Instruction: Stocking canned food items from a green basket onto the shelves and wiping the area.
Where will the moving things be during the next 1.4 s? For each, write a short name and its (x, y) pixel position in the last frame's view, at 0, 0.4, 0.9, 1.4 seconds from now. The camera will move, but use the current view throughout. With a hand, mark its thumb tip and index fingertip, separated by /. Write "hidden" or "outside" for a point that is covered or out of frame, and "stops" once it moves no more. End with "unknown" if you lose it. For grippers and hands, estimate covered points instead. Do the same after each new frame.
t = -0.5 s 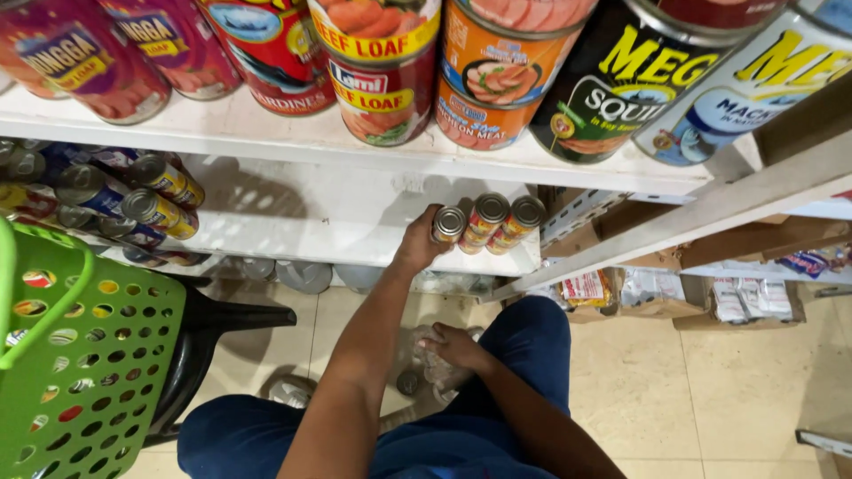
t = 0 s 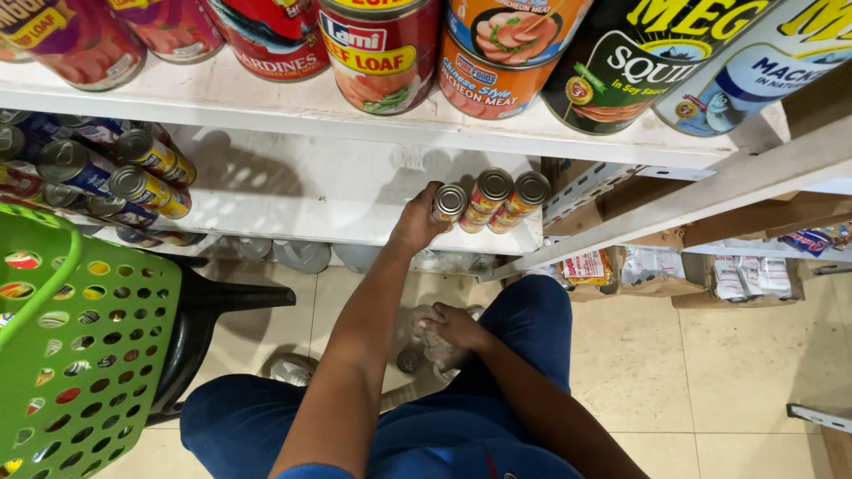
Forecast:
small yellow and red can: (447, 205) (446, 206) (445, 204) (428, 212)
crumpled grey-brown wiping rag: (438, 341) (438, 341) (457, 373) (448, 370)
left hand: (451, 228)/(445, 189) (452, 232)/(441, 187) (458, 234)/(437, 182) (384, 301)/(354, 260)
right hand: (421, 321)/(434, 319) (422, 323)/(435, 317) (446, 356)/(449, 355) (433, 368)/(450, 345)

